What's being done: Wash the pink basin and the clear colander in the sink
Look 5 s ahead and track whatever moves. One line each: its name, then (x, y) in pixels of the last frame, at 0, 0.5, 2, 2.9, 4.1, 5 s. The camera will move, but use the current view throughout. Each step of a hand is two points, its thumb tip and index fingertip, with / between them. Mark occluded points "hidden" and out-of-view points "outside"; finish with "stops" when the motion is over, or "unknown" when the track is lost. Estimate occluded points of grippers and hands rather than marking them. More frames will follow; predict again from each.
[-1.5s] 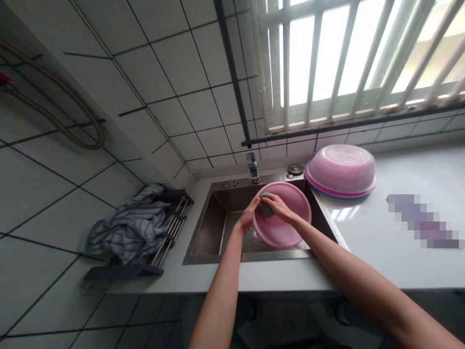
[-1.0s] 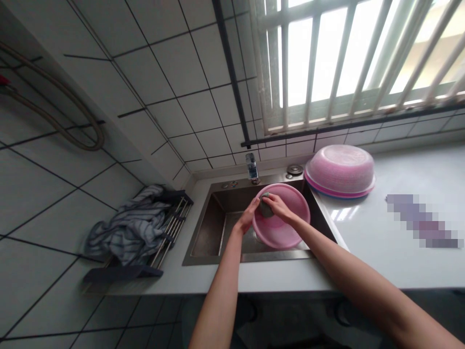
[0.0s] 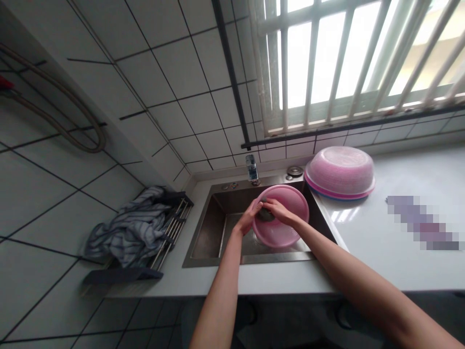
right hand: (261, 203)/(261, 206) (261, 204)/(261, 207) (259, 207)/(258, 210) (268, 199)/(268, 201) stops

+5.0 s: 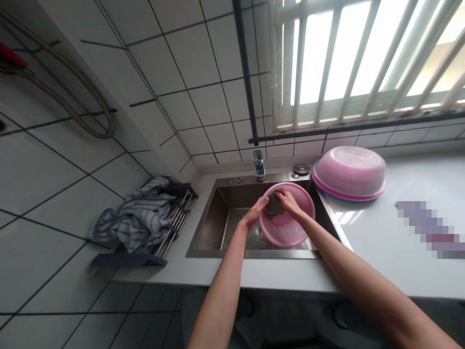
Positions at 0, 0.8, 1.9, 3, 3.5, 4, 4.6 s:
dark green scouring sponge: (274, 206) (270, 215) (269, 206) (273, 206) (268, 214) (271, 208) (270, 209)
right hand: (274, 194)/(274, 198) (265, 208)/(264, 210) (267, 198)/(267, 201) (271, 194)/(270, 197) (264, 203)/(264, 205) (268, 197)/(268, 201) (266, 198)/(267, 202)

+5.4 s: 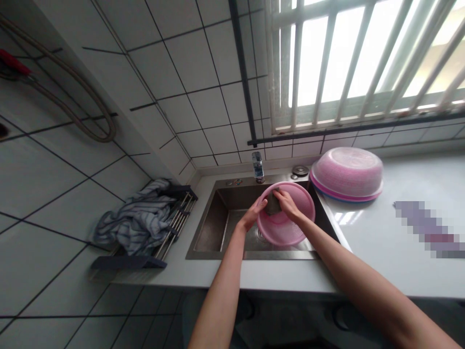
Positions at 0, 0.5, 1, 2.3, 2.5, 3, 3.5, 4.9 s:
dark green scouring sponge: (272, 204) (272, 205) (272, 204) (268, 218) (272, 205) (269, 213) (269, 211) (274, 204)
right hand: (272, 193)/(271, 196) (271, 194)/(270, 198) (272, 194)/(271, 197) (263, 207)/(265, 211) (274, 193)/(274, 197) (265, 203)/(265, 206) (266, 200)/(266, 204) (273, 194)/(272, 198)

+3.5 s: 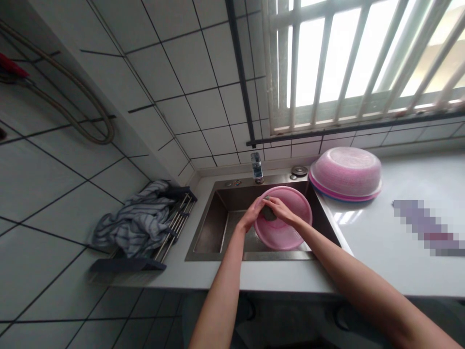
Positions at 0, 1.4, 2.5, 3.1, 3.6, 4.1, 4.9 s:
pink plastic basin: (283, 218) (286, 215) (284, 216) (283, 217) (283, 214) (277, 204) (288, 211)
dark green scouring sponge: (268, 211) (273, 205) (270, 211) (269, 213) (276, 203) (271, 215) (272, 202)
left hand: (265, 200)/(268, 196) (267, 201)/(269, 195) (266, 201)/(269, 196) (267, 202)/(269, 197) (266, 200)/(267, 195) (268, 203)/(258, 189) (265, 199)/(269, 192)
right hand: (265, 201)/(266, 205) (272, 195)/(272, 199) (265, 200)/(265, 205) (264, 203)/(263, 205) (279, 189)/(280, 196) (264, 203)/(263, 207) (275, 190)/(273, 194)

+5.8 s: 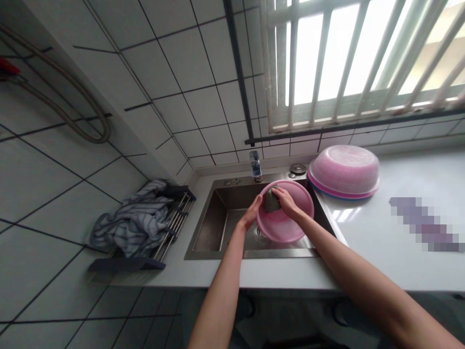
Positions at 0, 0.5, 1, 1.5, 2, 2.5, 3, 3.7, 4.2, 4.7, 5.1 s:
pink plastic basin: (286, 211) (285, 214) (282, 219) (281, 218) (281, 218) (282, 215) (281, 216) (276, 208) (282, 213) (271, 202) (279, 206)
dark green scouring sponge: (271, 201) (269, 204) (264, 218) (264, 214) (266, 215) (267, 215) (267, 223) (267, 225) (268, 202) (265, 208) (262, 213)
left hand: (261, 195)/(268, 193) (260, 195)/(268, 198) (263, 199)/(268, 197) (261, 197)/(267, 196) (262, 198)/(268, 197) (261, 196)/(266, 194) (261, 196)/(267, 195) (256, 193)/(259, 190) (262, 195)/(266, 193) (251, 190)/(252, 187) (255, 192)/(258, 190)
right hand: (271, 190)/(271, 194) (270, 193)/(271, 198) (259, 205)/(259, 210) (259, 205)/(260, 210) (260, 205)/(263, 210) (262, 204)/(263, 209) (256, 221)/(258, 222) (265, 228)/(269, 226) (263, 201)/(264, 200) unknown

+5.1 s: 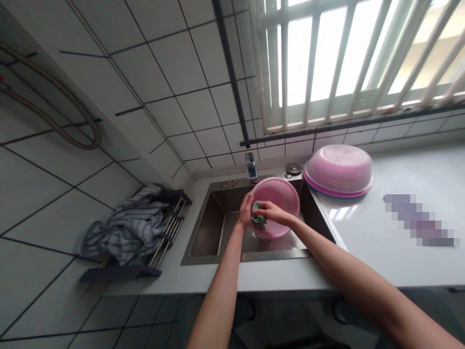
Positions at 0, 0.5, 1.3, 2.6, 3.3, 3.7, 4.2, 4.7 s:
pink plastic basin: (275, 207) (281, 213) stops
dark green scouring sponge: (259, 215) (266, 205) (265, 207) (262, 218) (264, 205) (263, 215) (266, 210) (268, 204)
left hand: (251, 194)/(254, 192) (260, 199)/(261, 199) (260, 198)/(263, 194) stops
right hand: (254, 212)/(256, 212) (264, 198)/(264, 199) (265, 197)/(266, 199) (258, 210)/(260, 209) (263, 198)/(265, 200) (257, 207)/(259, 209) (262, 202)/(263, 202) (264, 198)/(264, 195)

